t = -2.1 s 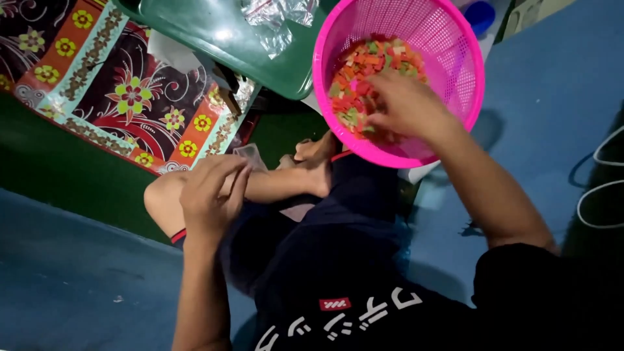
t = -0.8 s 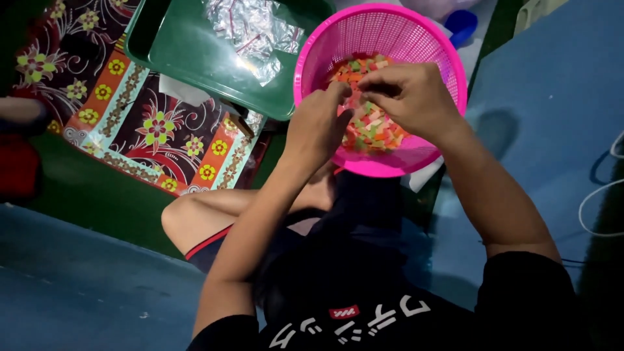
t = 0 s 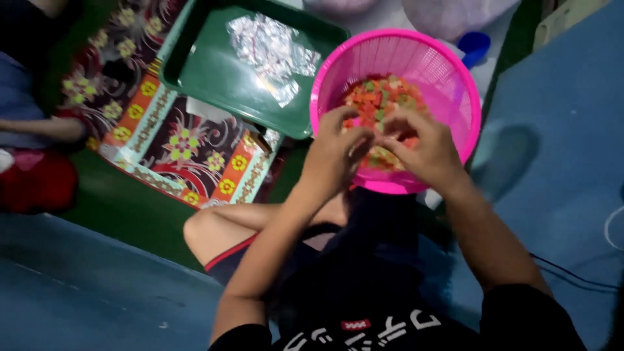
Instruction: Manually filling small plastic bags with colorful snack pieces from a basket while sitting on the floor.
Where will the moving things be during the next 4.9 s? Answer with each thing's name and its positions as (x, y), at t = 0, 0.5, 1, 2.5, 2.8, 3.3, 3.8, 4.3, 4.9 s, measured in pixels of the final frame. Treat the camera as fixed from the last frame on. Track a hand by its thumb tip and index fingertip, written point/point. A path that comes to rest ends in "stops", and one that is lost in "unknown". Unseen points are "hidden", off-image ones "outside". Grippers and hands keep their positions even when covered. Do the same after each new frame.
small clear zip bag: (374, 142) (374, 154) (412, 121) hidden hidden hidden hidden hidden hidden
small clear zip bag: hidden hidden hidden hidden (320, 135) (313, 219) (329, 217) (326, 212) (320, 214)
left hand: (370, 143)/(370, 137) (371, 156)/(375, 142) (367, 175)/(358, 144) (335, 56)/(335, 54) (315, 149)/(312, 146) (301, 230)/(299, 216) (331, 219)/(330, 213) (323, 216)/(323, 208) (317, 229)/(318, 221)
right hand: (379, 147)/(385, 125) (379, 156)/(380, 148) (444, 113)/(442, 115) (554, 183)/(592, 174) (374, 226)/(394, 196) (332, 223)/(328, 213) (328, 223)/(334, 214) (333, 216)/(335, 213) (333, 219)/(329, 213)

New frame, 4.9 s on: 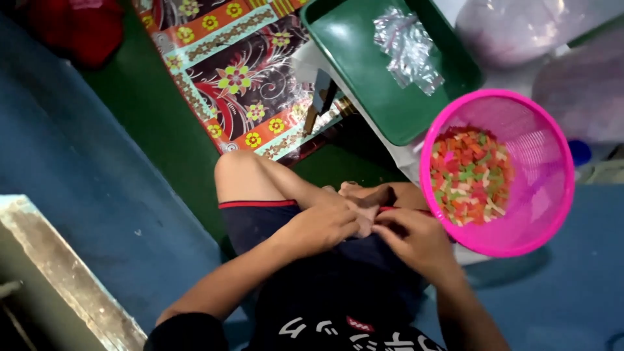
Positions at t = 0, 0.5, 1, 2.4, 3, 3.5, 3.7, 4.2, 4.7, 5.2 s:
pink plastic basket of snacks: (497, 173) (497, 173) (497, 173) (497, 173) (497, 173) (497, 173) (497, 173) (494, 113) (501, 113) (538, 104)
small clear zip bag: (365, 217) (361, 208) (376, 192) (438, 167) (449, 166) hidden hidden hidden hidden hidden
left hand: (352, 231)/(354, 224) (361, 214)/(363, 205) (363, 202)/(370, 195) (441, 168)/(437, 164) (441, 169)/(445, 172) (380, 182)/(382, 167) (353, 185)/(352, 172) (387, 98)/(391, 89) (400, 19)/(396, 13) (413, 16)/(410, 10)
right hand: (382, 226)/(382, 219) (439, 206)/(454, 183) (467, 180)/(469, 169) (440, 177)/(449, 168) (451, 173)/(455, 174) outside (588, 79)/outside (503, 164)/(503, 164) (485, 176)/(481, 175) (504, 176)/(515, 179)

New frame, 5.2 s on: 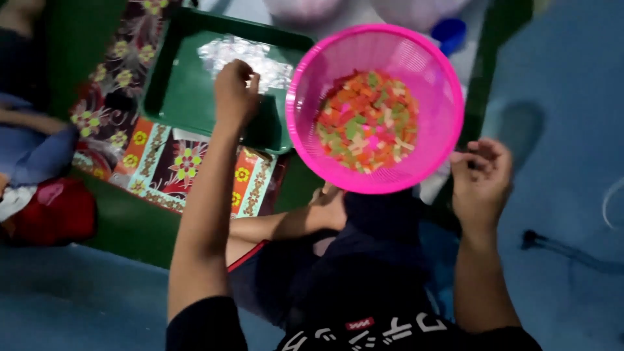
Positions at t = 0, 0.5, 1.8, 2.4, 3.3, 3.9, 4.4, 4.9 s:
small clear zip bag: hidden hidden hidden (259, 83) (400, 219) (406, 228) (375, 246) (370, 246)
left hand: (258, 79)/(252, 77) (383, 270)/(402, 255) (252, 86)/(246, 74) (251, 68)/(250, 68) (407, 234)/(406, 228) (394, 248)/(401, 236) (373, 248)/(371, 237) (362, 249)/(364, 242)
right hand: (453, 154)/(474, 147) (383, 243)/(369, 238) (431, 239)/(429, 234) (415, 222)/(428, 215) (408, 227)/(407, 221) (416, 231)/(419, 224) (435, 147)/(432, 120) (436, 143)/(431, 138)

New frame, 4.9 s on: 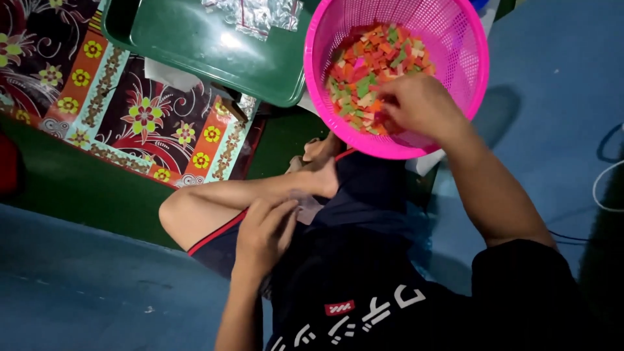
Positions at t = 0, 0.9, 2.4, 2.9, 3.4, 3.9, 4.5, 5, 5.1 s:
small clear zip bag: (305, 206) (360, 121) (357, 129) (359, 152) (362, 151) hidden hidden hidden hidden
pinch of colorful snack pieces: (376, 99) (366, 109) hidden hidden hidden hidden hidden hidden hidden
left hand: (296, 208)/(299, 200) (353, 123)/(353, 107) (349, 136)/(351, 129) (353, 156)/(354, 138) (350, 180)/(343, 151) (333, 179)/(330, 161) outside outside outside
right hand: (387, 109)/(383, 103) (370, 105)/(371, 98) (358, 145)/(360, 114) (374, 158)/(370, 148) (385, 147)/(378, 145) outside (364, 183)/(362, 177) (364, 176)/(361, 168) (362, 175)/(358, 168)

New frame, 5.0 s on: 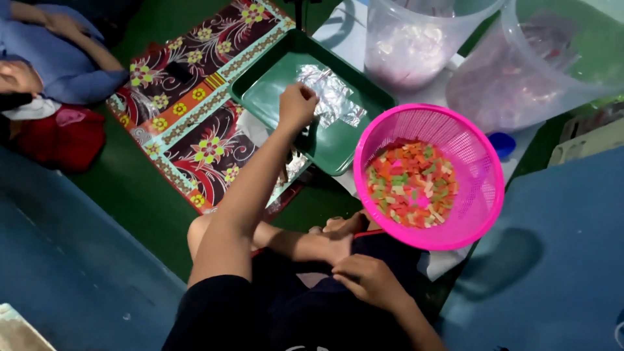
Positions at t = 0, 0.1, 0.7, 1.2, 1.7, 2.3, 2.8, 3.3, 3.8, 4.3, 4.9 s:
small clear zip bag: (317, 100) (318, 99) (323, 268) (335, 255) (338, 263) (326, 261) (314, 240) (365, 198) (369, 207) (373, 225) (417, 212)
pinch of colorful snack pieces: hidden hidden hidden hidden hidden hidden hidden (401, 200) (374, 199) hidden hidden
left hand: (315, 100)/(313, 100) (316, 97)/(311, 94) (323, 273)/(323, 268) (333, 263)/(329, 262) (329, 285)/(332, 268) (320, 270)/(323, 262) (306, 254)/(310, 244) (360, 204)/(361, 194) (365, 208)/(367, 190) (368, 223)/(369, 218) (368, 249)/(359, 205)
right hand: (339, 279)/(336, 272) (337, 279)/(333, 272) (323, 272)/(327, 266) (344, 263)/(346, 256) (344, 268)/(349, 264) (407, 206)/(413, 181) (413, 211)/(411, 203) (406, 204)/(407, 192) (380, 207)/(379, 183) (370, 226)/(375, 212) (453, 193)/(458, 194)

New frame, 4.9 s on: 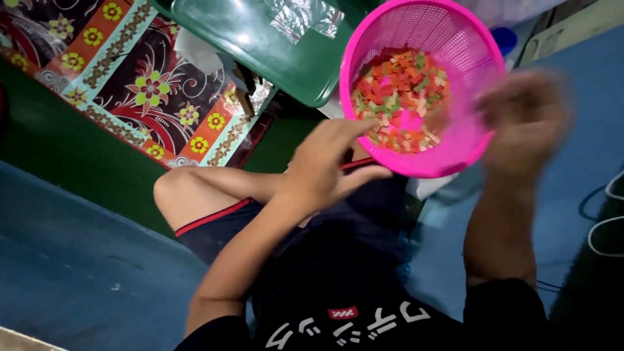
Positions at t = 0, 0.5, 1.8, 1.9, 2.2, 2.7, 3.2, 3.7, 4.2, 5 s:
small clear zip bag: hidden hidden (336, 187) (328, 193) (333, 178) (335, 179) (337, 177) (318, 187) (321, 174) (373, 97)
pinch of colorful snack pieces: hidden hidden hidden hidden hidden hidden hidden hidden (385, 126) (388, 83)
left hand: (387, 174)/(375, 119) (321, 137)/(319, 114) (332, 215)/(329, 199) (318, 208)/(320, 198) (324, 183)/(325, 177) (343, 194)/(341, 188) (335, 195)/(342, 182) (314, 189)/(316, 178) (315, 185)/(319, 176) (366, 105)/(364, 81)
right hand: (505, 85)/(513, 86) outside (344, 197)/(344, 190) (338, 199)/(338, 193) (338, 187)/(344, 185) (342, 188)/(343, 182) (346, 187)/(349, 185) (399, 108)/(404, 98) (389, 129)/(389, 124) (396, 83)/(393, 71)

